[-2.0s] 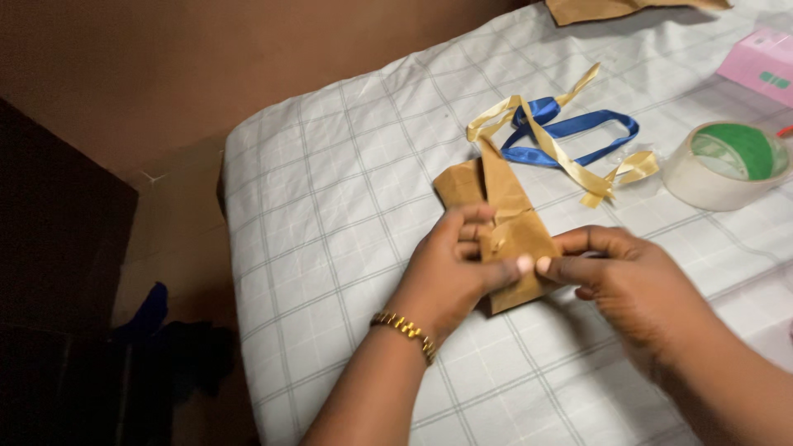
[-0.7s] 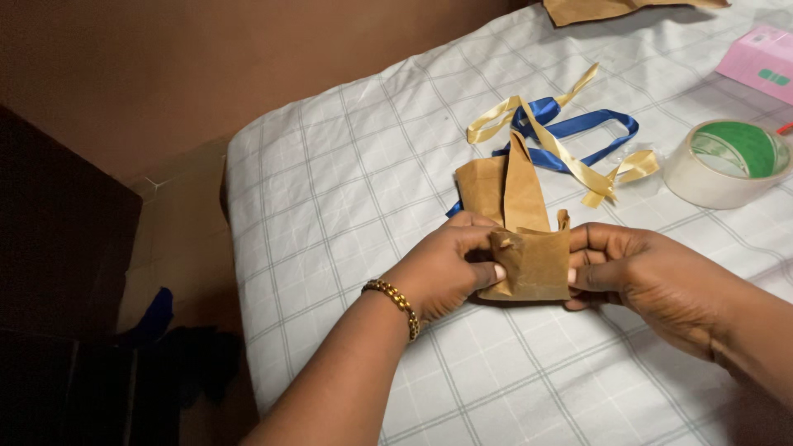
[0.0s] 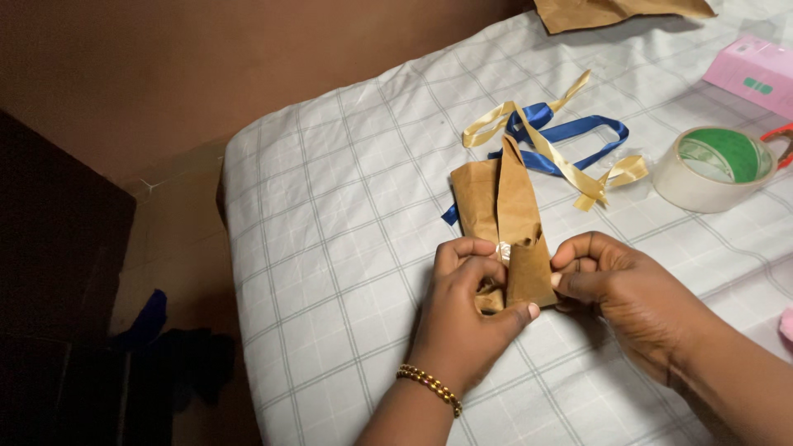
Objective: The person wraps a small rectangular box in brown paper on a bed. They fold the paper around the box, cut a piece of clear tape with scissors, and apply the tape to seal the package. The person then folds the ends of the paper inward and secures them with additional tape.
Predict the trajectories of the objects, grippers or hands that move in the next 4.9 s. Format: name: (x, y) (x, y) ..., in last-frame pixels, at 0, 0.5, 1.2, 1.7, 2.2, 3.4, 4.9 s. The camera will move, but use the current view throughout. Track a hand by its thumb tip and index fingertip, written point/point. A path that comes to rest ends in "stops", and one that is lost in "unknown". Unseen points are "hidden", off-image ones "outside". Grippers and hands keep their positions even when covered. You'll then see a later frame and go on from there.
small box wrapped in brown paper: (503, 233) (499, 233) (505, 231) (506, 231) (506, 230) (491, 250) (484, 242)
left hand: (532, 314)/(505, 288) (533, 299)/(509, 277) (481, 316)/(484, 266) (487, 310)/(485, 288) (547, 299)/(546, 282) (530, 298)/(517, 291) (562, 298)/(544, 281)
right hand: (557, 280)/(554, 264) (529, 294)/(536, 263) (549, 290)/(551, 260) (566, 271)/(556, 246) (605, 256)/(577, 237) (588, 272)/(565, 254) (576, 270)/(556, 251)

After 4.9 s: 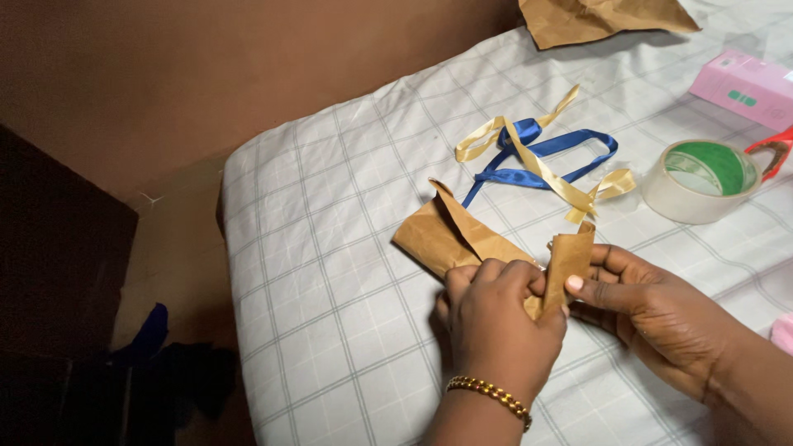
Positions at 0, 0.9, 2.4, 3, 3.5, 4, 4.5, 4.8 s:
small box wrapped in brown paper: (483, 254) (488, 258) (484, 261) (489, 255) (492, 255) (501, 259) (491, 240) (492, 239)
left hand: (562, 310)/(543, 292) (539, 343)/(524, 311) (548, 341)/(532, 308) (536, 340)/(528, 320) (543, 345)/(530, 327) (523, 344)/(514, 325) (507, 293)/(498, 286) (505, 293)/(495, 288)
right hand: (575, 281)/(555, 261) (584, 315)/(568, 293) (574, 315)/(563, 291) (569, 326)/(577, 284) (567, 324)/(574, 307) (554, 342)/(550, 319) (533, 284)/(537, 283) (533, 287)/(535, 271)

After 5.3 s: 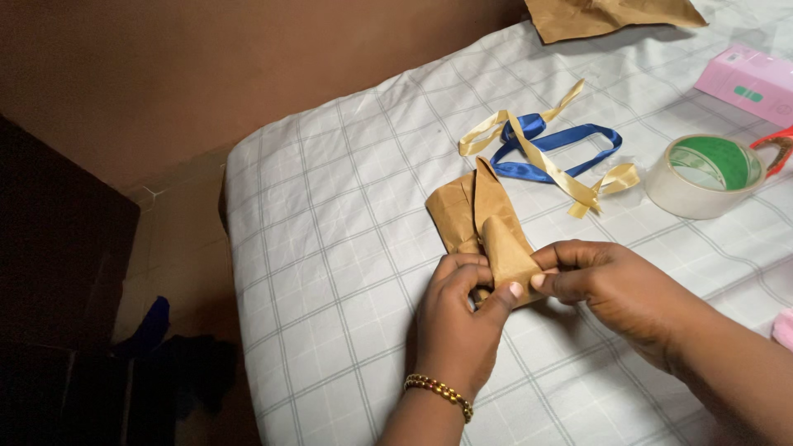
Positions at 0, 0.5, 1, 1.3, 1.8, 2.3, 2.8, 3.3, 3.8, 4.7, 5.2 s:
small box wrapped in brown paper: (488, 235) (489, 234) (484, 233) (486, 233) (483, 234) (483, 230) (484, 235) (484, 232) (483, 233) (502, 269) (500, 262)
left hand: (516, 287)/(500, 288) (519, 265)/(496, 280) (510, 264)/(487, 261) (514, 265)/(488, 246) (509, 263)/(484, 233) (510, 262)/(485, 232) (508, 262)/(493, 235) (503, 234)/(485, 246) (500, 243)/(454, 222) (519, 282)/(455, 260) (519, 282)/(469, 262)
right hand: (530, 277)/(524, 272) (516, 252)/(517, 269) (515, 257)/(519, 266) (519, 257)/(515, 258) (512, 246)/(509, 238) (510, 239)/(500, 241) (512, 246)/(496, 235) (505, 253)/(518, 233) (497, 252)/(519, 257) (522, 265)/(537, 283) (508, 256)/(545, 280)

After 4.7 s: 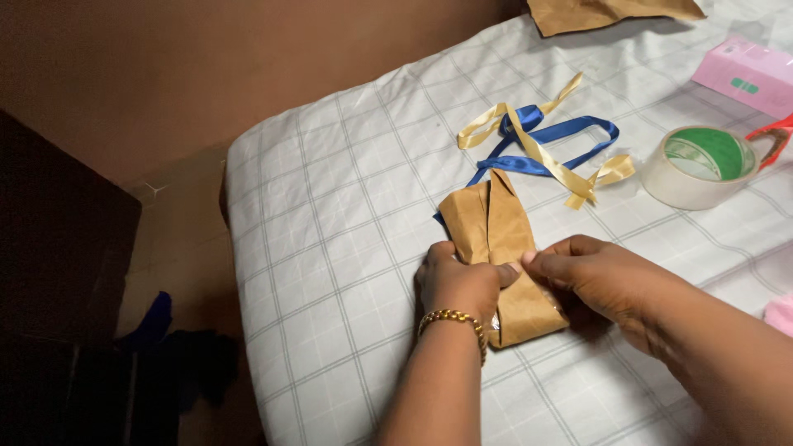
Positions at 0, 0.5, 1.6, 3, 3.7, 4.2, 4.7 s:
left hand: (517, 269)/(453, 249) (517, 270)/(467, 250) (508, 275)/(503, 264) (500, 269)/(493, 260) stops
right hand: (520, 253)/(535, 271) (506, 245)/(543, 269) (520, 259)/(548, 272) (576, 314)/(576, 302) (571, 305)/(569, 306) (563, 329)/(560, 312) (553, 330)/(561, 328)

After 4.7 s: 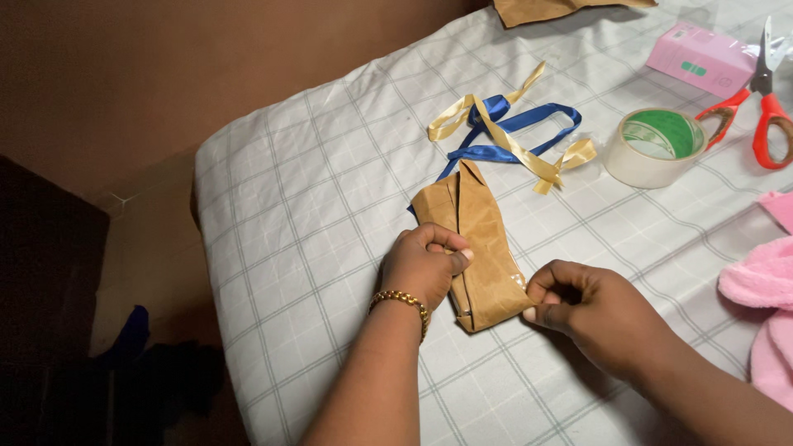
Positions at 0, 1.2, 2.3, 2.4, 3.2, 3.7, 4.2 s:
small box wrapped in brown paper: (473, 248) (471, 247) (470, 237) (469, 237) (470, 230) (473, 229) (463, 211)
roll of clear tape: (654, 146) (654, 146) (654, 146) (654, 146) (654, 146) (654, 146) (633, 143)
left hand: (472, 259)/(465, 251) (472, 256)/(461, 252) (486, 280)/(444, 250) (485, 282)/(449, 261) (472, 263)/(455, 262) (470, 252)/(449, 248) (486, 243)/(494, 237)
right hand: (524, 313)/(532, 311) (520, 306)/(530, 277) (500, 290)/(530, 304) (500, 290)/(530, 304) (478, 260)/(499, 238) (479, 259)/(499, 233) (616, 165)/(635, 100)

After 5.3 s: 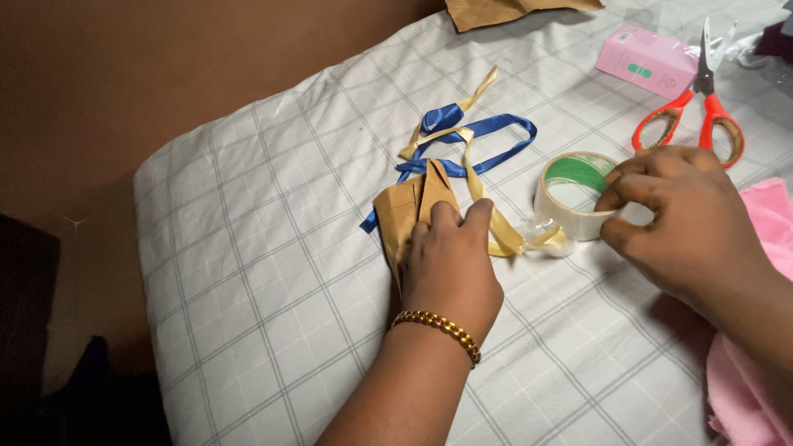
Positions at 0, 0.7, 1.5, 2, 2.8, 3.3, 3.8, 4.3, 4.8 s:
small box wrapped in brown paper: (416, 225) (415, 230) (403, 236) (406, 233) (408, 235) (406, 233) (409, 231) stops
roll of clear tape: (581, 195) (576, 191) (620, 173) (616, 172) (621, 164) (628, 170) (629, 171) (601, 190) (577, 225)
gold satin ribbon: (468, 161) (472, 162) (438, 161) (455, 162) stops
left hand: (476, 263)/(487, 206) (484, 251)/(486, 238) (477, 192)/(405, 146) (506, 219)/(457, 186) (537, 257)/(516, 237) (525, 269)/(517, 212) (535, 264)/(512, 225) (544, 261)/(509, 218) (534, 236)/(507, 219)
right hand: (612, 227)/(610, 206) (591, 229)/(592, 207) (633, 209)/(637, 188) (618, 215)/(613, 155) (566, 214)/(553, 189) (540, 220)/(554, 205) (535, 187)/(541, 185) (535, 169)/(539, 172) (514, 206)/(512, 216)

